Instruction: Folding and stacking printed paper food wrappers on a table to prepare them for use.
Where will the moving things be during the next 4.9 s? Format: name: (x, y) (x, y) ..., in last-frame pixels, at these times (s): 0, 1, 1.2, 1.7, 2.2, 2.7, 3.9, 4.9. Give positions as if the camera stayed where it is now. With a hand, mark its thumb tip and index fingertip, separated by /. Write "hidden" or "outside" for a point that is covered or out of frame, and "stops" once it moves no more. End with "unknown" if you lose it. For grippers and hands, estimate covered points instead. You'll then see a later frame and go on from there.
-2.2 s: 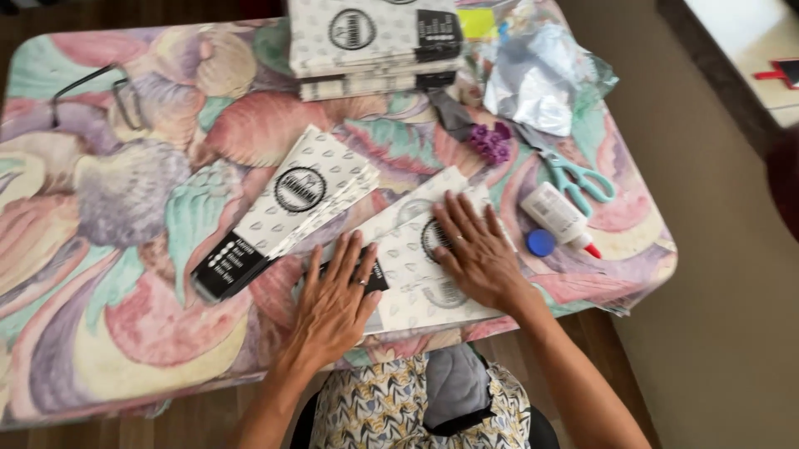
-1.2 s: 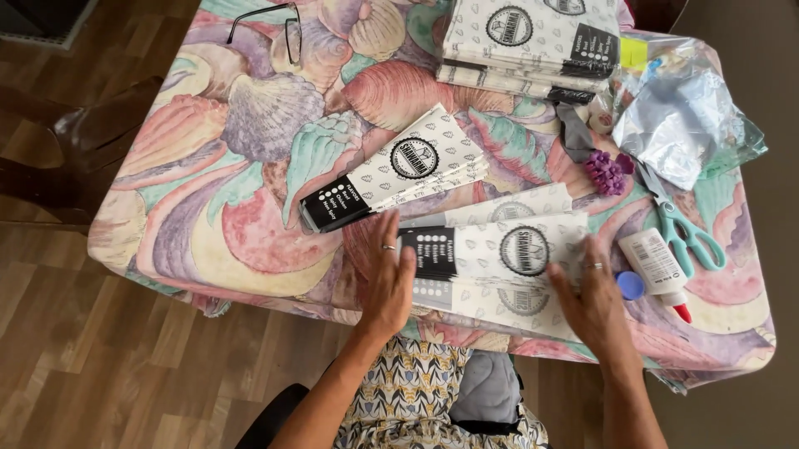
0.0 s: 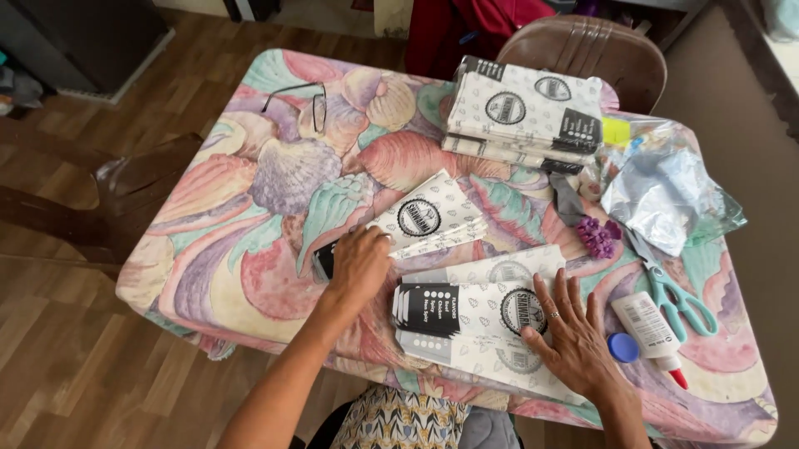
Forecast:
bunch of nested printed wrappers: (489, 309) (494, 312) (493, 311) (498, 304) (496, 322) outside (512, 428) (505, 400)
printed shawarma wrapper: hidden hidden hidden hidden hidden (507, 286) (497, 306) (497, 306)
left hand: (380, 253)/(386, 251) (463, 308)/(459, 305) (466, 299)/(460, 296) (469, 303)/(470, 299) (483, 313)/(482, 305) (476, 245)/(470, 242) (500, 427)/(459, 400) (493, 350)/(491, 353)
right hand: (525, 330)/(536, 277) (508, 314)/(505, 285) (511, 315)/(506, 289) (522, 333)/(525, 322) (510, 316)/(516, 300) outside (540, 428)/(535, 421) (535, 410)/(548, 406)

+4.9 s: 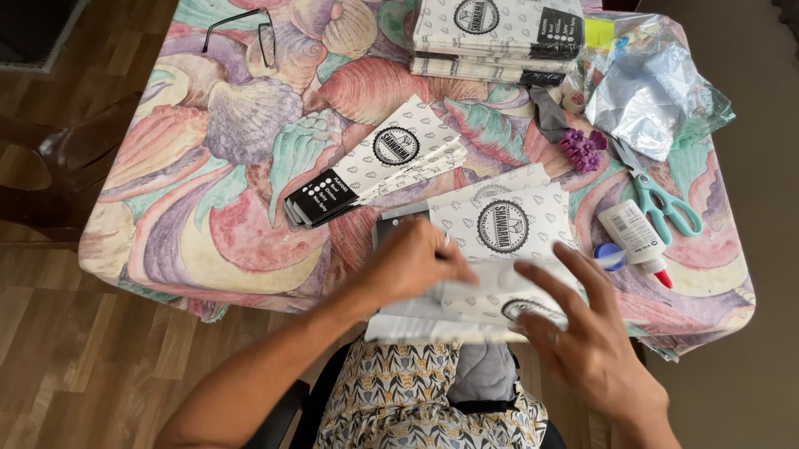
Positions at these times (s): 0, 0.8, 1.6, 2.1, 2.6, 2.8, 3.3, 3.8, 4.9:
bunch of nested printed wrappers: (487, 318) (497, 376) (490, 359) (491, 329) (496, 317) (503, 328) (516, 367) (503, 356) (498, 339)
printed shawarma wrapper: (487, 282) (477, 218) (479, 226) (482, 225) (482, 225) (482, 225) hidden hidden hidden
printed shawarma wrapper: hidden hidden hidden hidden hidden (497, 274) (496, 222) (491, 212) (492, 228)
left hand: (474, 274)/(472, 277) (436, 251)/(456, 238) (483, 289)/(496, 237) (476, 323)/(472, 315) (482, 326)/(475, 317) (465, 257)/(461, 256) (450, 182)/(447, 178) (463, 242)/(453, 232) (514, 277)/(520, 211)
right hand: (517, 323)/(530, 318) (532, 368)/(529, 384) (512, 359)/(510, 351) (515, 327)/(515, 313) (514, 323)/(525, 323) (523, 353)/(525, 347) (530, 438)/(539, 411) (535, 390)/(535, 398) (515, 362)/(539, 376)

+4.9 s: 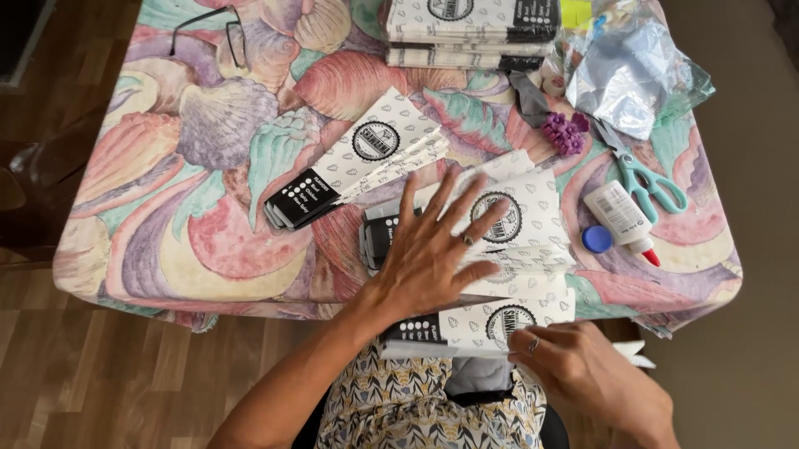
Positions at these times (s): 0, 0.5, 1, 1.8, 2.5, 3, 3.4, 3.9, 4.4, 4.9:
bunch of nested printed wrappers: (487, 332) (499, 342) (484, 347) (476, 338) (486, 320) (508, 375) (527, 429) (506, 376) (502, 358) (497, 346)
printed shawarma wrapper: hidden hidden hidden hidden hidden (467, 226) (468, 207) (466, 205) (471, 218) (469, 223)
left hand: (499, 269)/(502, 202) (488, 339)/(465, 335) (487, 337)/(478, 320) (481, 313)/(460, 320) (484, 311)/(479, 299) (433, 180)/(431, 178) (438, 195)/(449, 194) (454, 231)/(457, 203) (468, 248)/(479, 205) (463, 256)/(481, 218)
right hand: (505, 355)/(530, 367) (514, 343)/(511, 322) (516, 325)/(527, 312) (510, 320)/(516, 312) (532, 320)/(530, 313) (544, 436)/(550, 422) (563, 435)/(562, 437) (535, 388)/(536, 388) (526, 370)/(535, 369) (517, 355)/(528, 359)

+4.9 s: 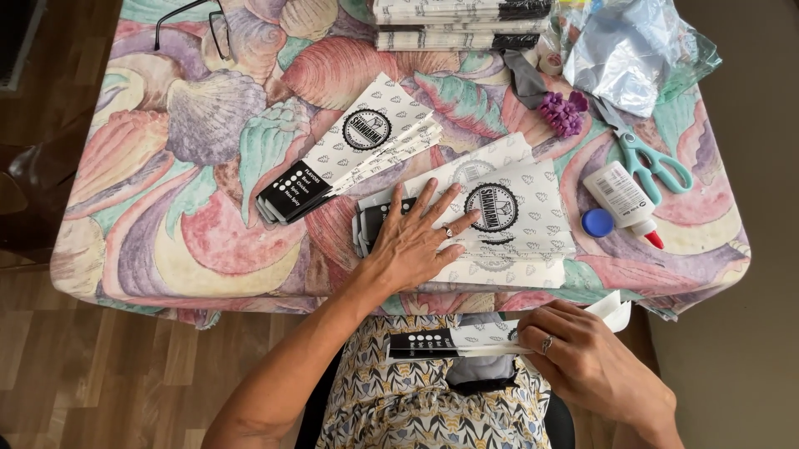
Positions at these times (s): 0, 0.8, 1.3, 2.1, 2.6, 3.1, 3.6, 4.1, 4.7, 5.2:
bunch of nested printed wrappers: (497, 337) (496, 320) (506, 321) (509, 362) (499, 322) (488, 336) (489, 337) (489, 332) (482, 342) (481, 351)
printed shawarma wrapper: hidden hidden (500, 260) (469, 207) stops
left hand: (462, 246)/(480, 207) (481, 311)/(476, 319) (473, 249)/(472, 250) (453, 238)/(439, 237) (481, 318)/(460, 326) (494, 333)/(466, 322) (495, 309)/(490, 301) (494, 320)/(486, 308) (494, 324)/(479, 315) (488, 306)/(478, 315)
right hand: (517, 345)/(528, 348) (516, 312)/(515, 315) (544, 350)/(536, 331) (539, 376)/(531, 364) (516, 322)/(521, 306) (513, 315)/(515, 302) (522, 304)/(521, 297) (532, 306)/(519, 299) (521, 303)/(503, 297) (544, 305)/(493, 305)

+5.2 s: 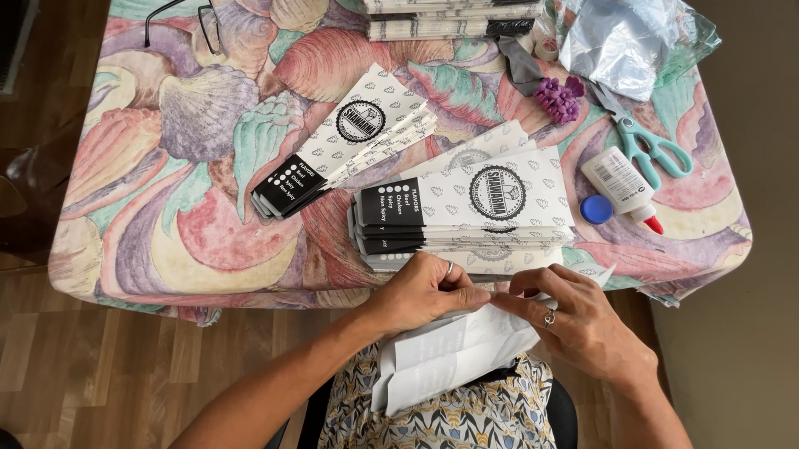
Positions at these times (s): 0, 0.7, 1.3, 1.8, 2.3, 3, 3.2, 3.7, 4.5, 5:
bunch of nested printed wrappers: (481, 343) (489, 338) (517, 369) (534, 385) (506, 345) (496, 306) (492, 314) (501, 330) (504, 267) (465, 193)
printed shawarma wrapper: hidden hidden (499, 225) (469, 198) (465, 202) (463, 202) (463, 202) (463, 202) (463, 202) hidden
printed shawarma wrapper: hidden hidden hidden hidden hidden hidden hidden (482, 283) (410, 113) (406, 125)
left hand: (487, 297)/(477, 307) (477, 349)/(475, 300) (454, 179)/(452, 180) (449, 209)/(450, 203) (455, 219)/(457, 174) (477, 310)/(471, 299) (479, 311)/(473, 298) (462, 259)/(460, 253) (315, 107)/(296, 124) (331, 150)/(322, 146)
right hand: (544, 295)/(492, 296) (529, 315)/(482, 297) (574, 425)/(554, 371) (550, 414)/(549, 386) (538, 354)/(524, 341) (518, 302)/(513, 285) (526, 303)/(519, 299) (537, 341)/(540, 327) (571, 244)/(571, 241) (462, 233)/(464, 209)

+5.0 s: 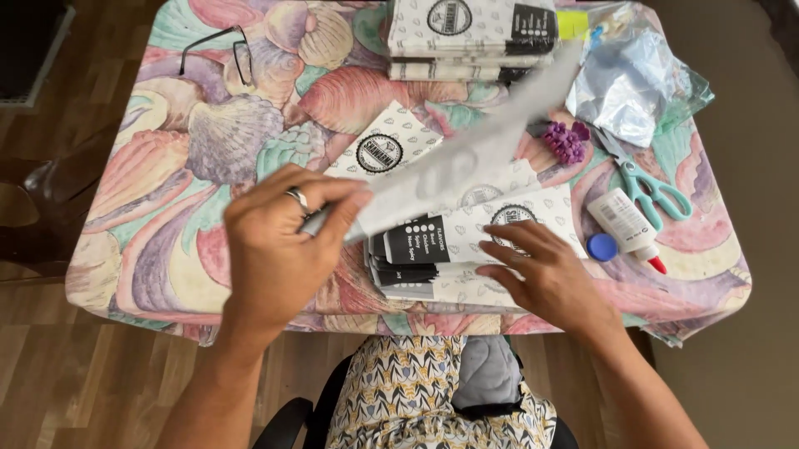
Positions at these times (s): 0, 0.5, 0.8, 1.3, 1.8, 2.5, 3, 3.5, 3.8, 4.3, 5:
printed shawarma wrapper: (437, 175) (501, 258) (519, 249) (506, 186) (470, 255) hidden hidden hidden hidden hidden hidden
printed shawarma wrapper: hidden hidden hidden (566, 369) (535, 229) (482, 243) (479, 247) (486, 244) (486, 236) (485, 239) (479, 238)
left hand: (366, 194)/(359, 190) (464, 257)/(444, 242) (492, 252)/(484, 245) (452, 171)/(445, 164) (456, 278)/(451, 264) (425, 297)/(449, 208) (430, 285)/(434, 231) (432, 276)/(439, 227) (430, 268)/(438, 230) (436, 276)/(442, 231) (405, 289)/(424, 222)
right hand: (477, 271)/(478, 248) (519, 253)/(528, 236) (528, 276)/(546, 251) (620, 442)/(622, 432) (609, 211)/(626, 196) (529, 306)/(487, 197) (517, 296)/(486, 197) (464, 310)/(459, 283) (454, 307)/(449, 280) (520, 297)/(524, 283) (584, 231)/(591, 203)

